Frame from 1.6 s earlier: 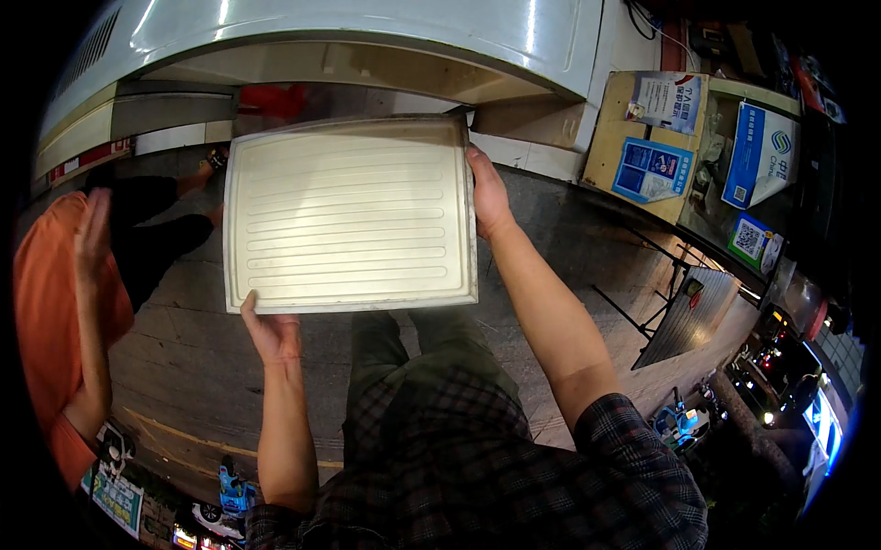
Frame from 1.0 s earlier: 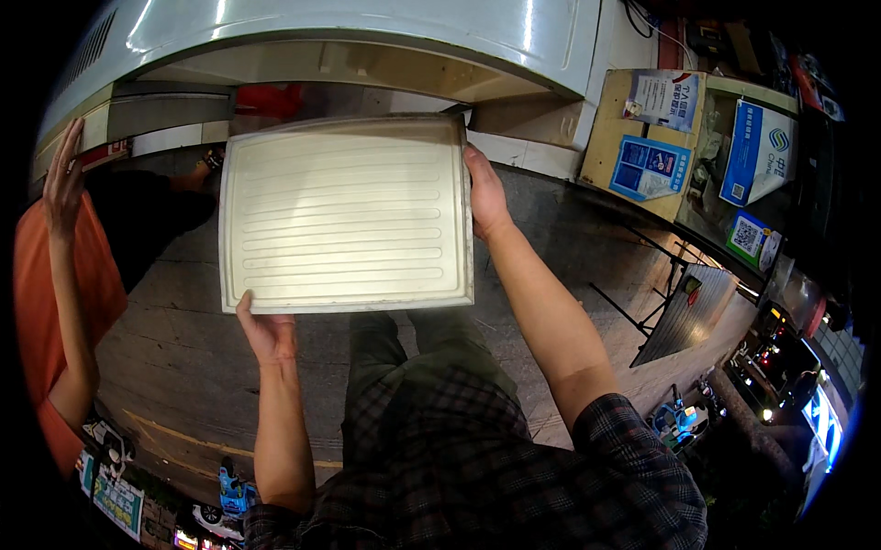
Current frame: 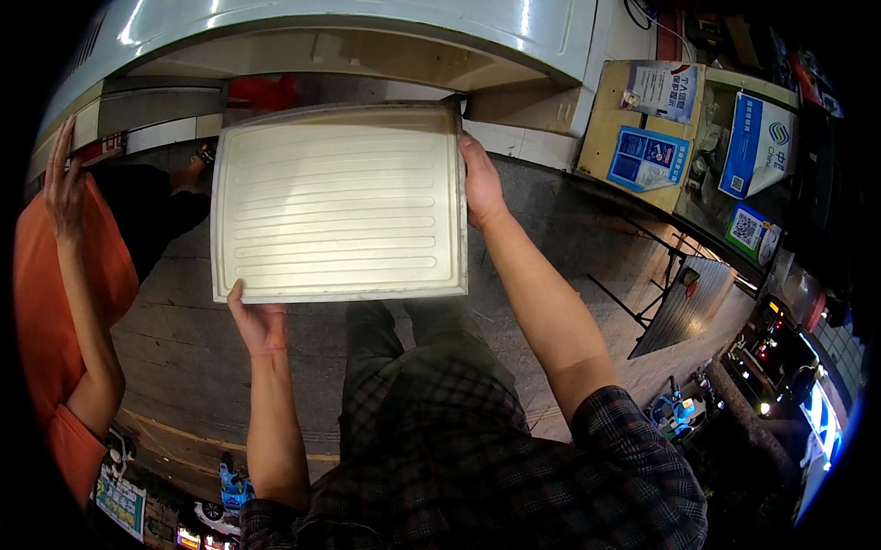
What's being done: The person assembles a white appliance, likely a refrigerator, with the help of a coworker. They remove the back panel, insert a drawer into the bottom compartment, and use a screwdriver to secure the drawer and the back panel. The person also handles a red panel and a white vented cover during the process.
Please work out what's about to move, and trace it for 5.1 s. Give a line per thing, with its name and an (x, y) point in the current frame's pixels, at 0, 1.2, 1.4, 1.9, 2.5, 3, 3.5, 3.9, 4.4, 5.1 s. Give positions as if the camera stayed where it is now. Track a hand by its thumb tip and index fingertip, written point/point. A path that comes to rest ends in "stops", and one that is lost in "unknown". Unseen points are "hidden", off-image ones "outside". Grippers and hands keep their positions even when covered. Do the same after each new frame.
white ribbed appliance door panel: (340, 203) (328, 198) (330, 192) (341, 177) (348, 174) (341, 186) stops
left hand: (239, 282)/(246, 261) (241, 270)/(253, 249) (240, 262)/(251, 243) (248, 256)/(255, 239) (253, 256)/(261, 239) (253, 261)/(265, 247) (247, 257)/(261, 240) stops
right hand: (467, 139)/(451, 135) (475, 119)/(479, 109) (479, 113)/(484, 108) (498, 109)/(501, 105) (503, 109)/(509, 104) (495, 103)/(510, 95) (498, 97)/(509, 86) (491, 91)/(506, 84) (493, 93)/(505, 80) (494, 104)/(499, 86)

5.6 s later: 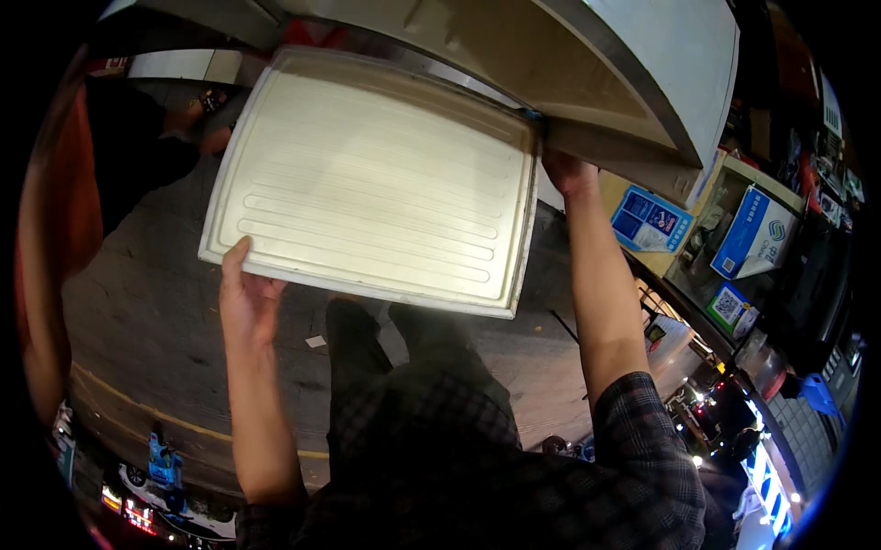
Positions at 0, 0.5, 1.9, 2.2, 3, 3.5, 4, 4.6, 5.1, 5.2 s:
white ribbed appliance door panel: (379, 181) (385, 186) (377, 174) (387, 169) (368, 160) (364, 171) (354, 162) (335, 163) stops
left hand: (242, 238)/(253, 225) (234, 245)/(240, 230) (257, 236)/(272, 225) (278, 230)/(287, 213) (297, 229)/(298, 212) (314, 233)/(310, 215) (297, 228)/(298, 216) (298, 231)/(289, 216) stops
right hand: (581, 116)/(561, 100) (536, 114)/(548, 106) (556, 171)/(535, 152) (544, 154)/(538, 144) (363, 33)/(349, 17) (315, 30)/(327, 14) (321, 21)/(333, 16) (333, 23)/(335, 7) (338, 29)/(344, 2) (338, 29)/(342, 2)

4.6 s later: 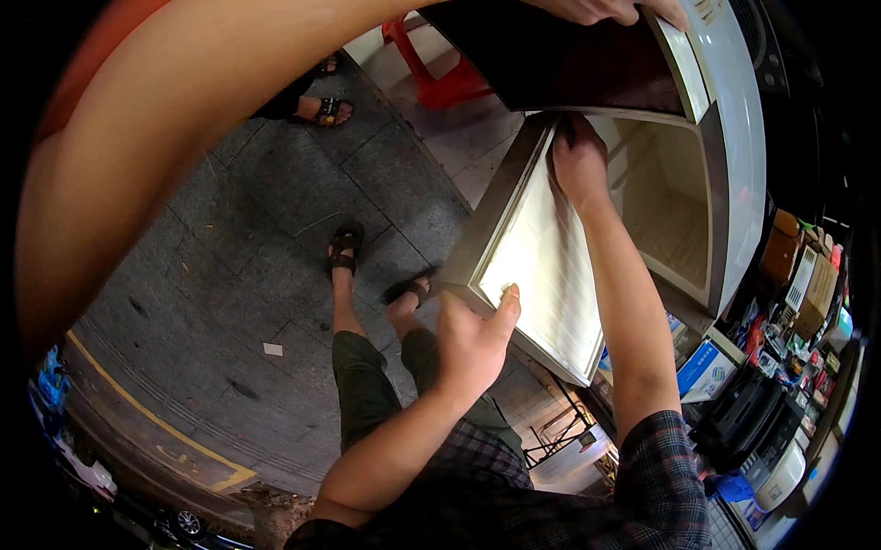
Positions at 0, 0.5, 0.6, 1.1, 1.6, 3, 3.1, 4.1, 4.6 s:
white ribbed appliance door panel: (534, 247) (532, 247) (532, 247) (535, 243) (539, 246) (534, 247) (531, 247) (554, 263) (557, 267)
left hand: (518, 293)/(497, 271) (516, 291)/(489, 272) (515, 291)/(488, 270) (513, 286)/(493, 268) (506, 286)/(487, 265) (495, 275)/(474, 253) (493, 274)/(470, 250) (494, 235)/(449, 206) (491, 241)/(448, 211)
right hand: (561, 127)/(564, 112) (558, 132)/(570, 114) (558, 133)/(570, 113) (613, 220)/(613, 210) (628, 301)/(610, 294) (617, 268)/(606, 265) (616, 269)/(606, 264) (603, 280)/(596, 260) (606, 279)/(594, 263)

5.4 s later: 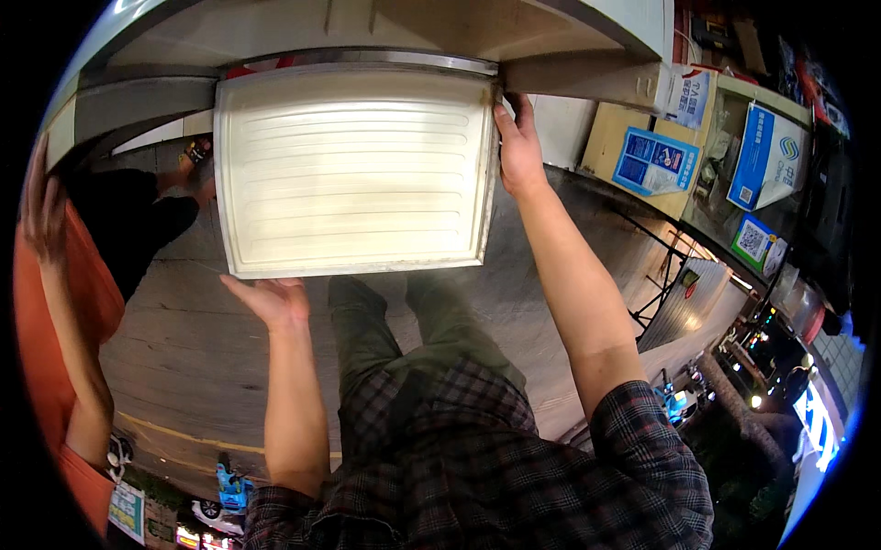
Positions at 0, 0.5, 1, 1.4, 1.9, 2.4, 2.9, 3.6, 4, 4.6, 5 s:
white ribbed appliance door panel: (355, 172) (355, 162) (354, 150) (360, 142) (371, 97) (362, 89) (352, 86) (365, 89) stops
left hand: (225, 277)/(255, 244) (237, 255)/(260, 218) (257, 210)/(275, 187) (304, 144)/(317, 163) (365, 82)/(372, 88) (368, 85)/(371, 84) (380, 85)/(382, 89) (332, 288)/(325, 290) (317, 257)/(299, 239) (746, 271)/(744, 257) (785, 238)/(791, 232)
right hand: (500, 108)/(511, 91) (494, 108)/(513, 90) (485, 108)/(495, 89) (483, 115)/(497, 91) (470, 113)/(481, 92) (474, 109)/(488, 90) (475, 115)/(492, 91) (481, 172)/(503, 141) (578, 295)/(574, 292) (762, 313)/(756, 317) (756, 313)/(749, 305)

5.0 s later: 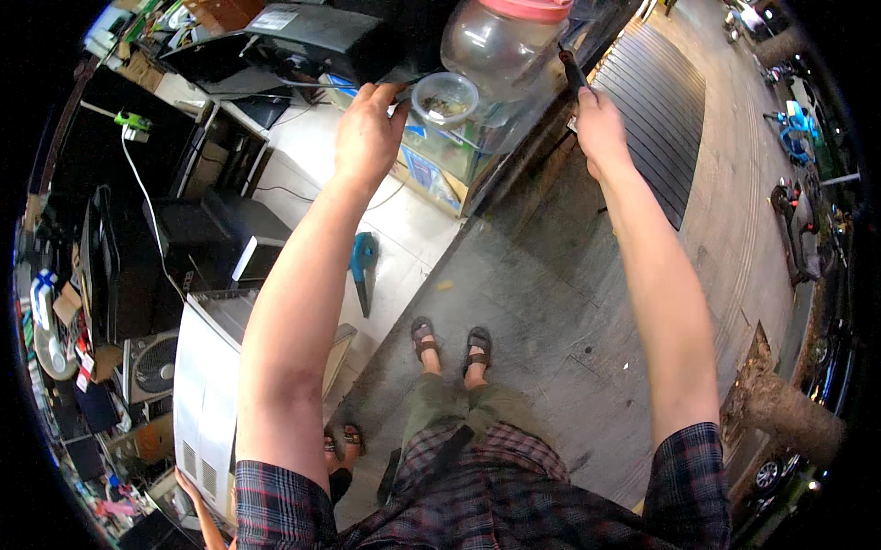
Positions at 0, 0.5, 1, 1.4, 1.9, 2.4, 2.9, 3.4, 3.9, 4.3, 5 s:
black and red handled screwdriver: (571, 69) (650, 198) (524, 393) (427, 478) (417, 495) (416, 456) (402, 442) (401, 429) (365, 388) (363, 385) (364, 381)
left hand: (404, 105)/(399, 87) (398, 95)/(389, 85) (356, 375)/(359, 370) (326, 421)/(333, 418) (324, 445)/(330, 443) (335, 411)/(341, 410) (325, 395)/(330, 392) (327, 382)/(333, 380) (326, 360)/(332, 357) (324, 356)/(330, 352) (325, 352)/(330, 348)
right hand: (584, 91)/(579, 98) (660, 266)/(643, 247) (535, 434)/(522, 392) (457, 487)/(453, 469) (440, 505)/(439, 492) (440, 461)/(434, 463) (414, 458)/(422, 448) (422, 443)/(422, 434) (383, 404)/(385, 396) (381, 400)/(382, 392) (382, 395)/(384, 386)

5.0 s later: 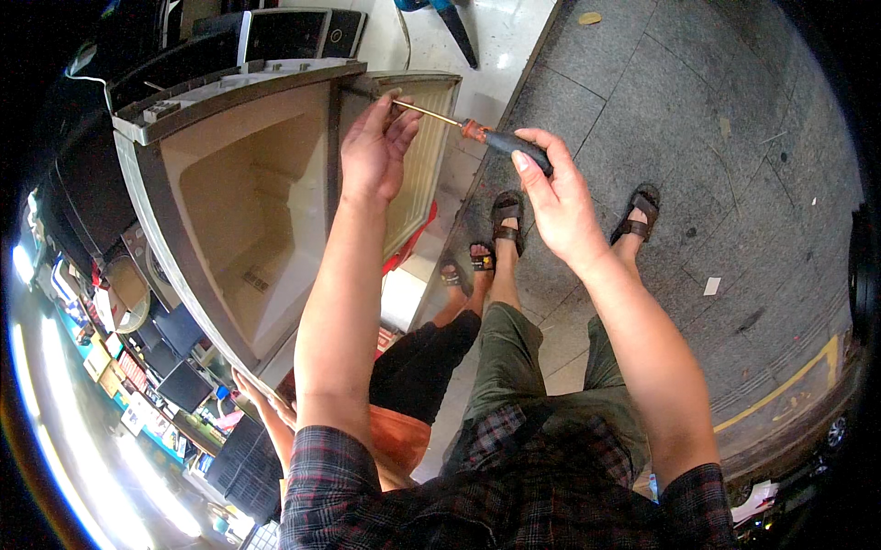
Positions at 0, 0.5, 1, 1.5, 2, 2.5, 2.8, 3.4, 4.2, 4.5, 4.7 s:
black and red handled screwdriver: (471, 129) (468, 125) (458, 128) (452, 125) (477, 123) (499, 133) (506, 118) (502, 114) (495, 113) stops
left hand: (381, 102)/(395, 94) (332, 99)/(335, 53) (340, 33)/(341, 20) (368, 51)/(376, 36) (475, 132)/(495, 127) (517, 140)/(531, 141) (517, 129)/(523, 126) (513, 113)/(520, 126) (505, 106)/(510, 102) (488, 101)/(498, 97) (502, 106)/(506, 100)
right hand: (519, 159)/(522, 140) (523, 143)/(527, 136) (514, 149)/(520, 140) (510, 144)/(515, 136) (533, 140)/(530, 135) (492, 62)/(507, 71) outside/(367, 9) (341, 5)/(361, 13) (556, 109)/(542, 140) (549, 112)/(534, 140) (553, 106)/(535, 131)

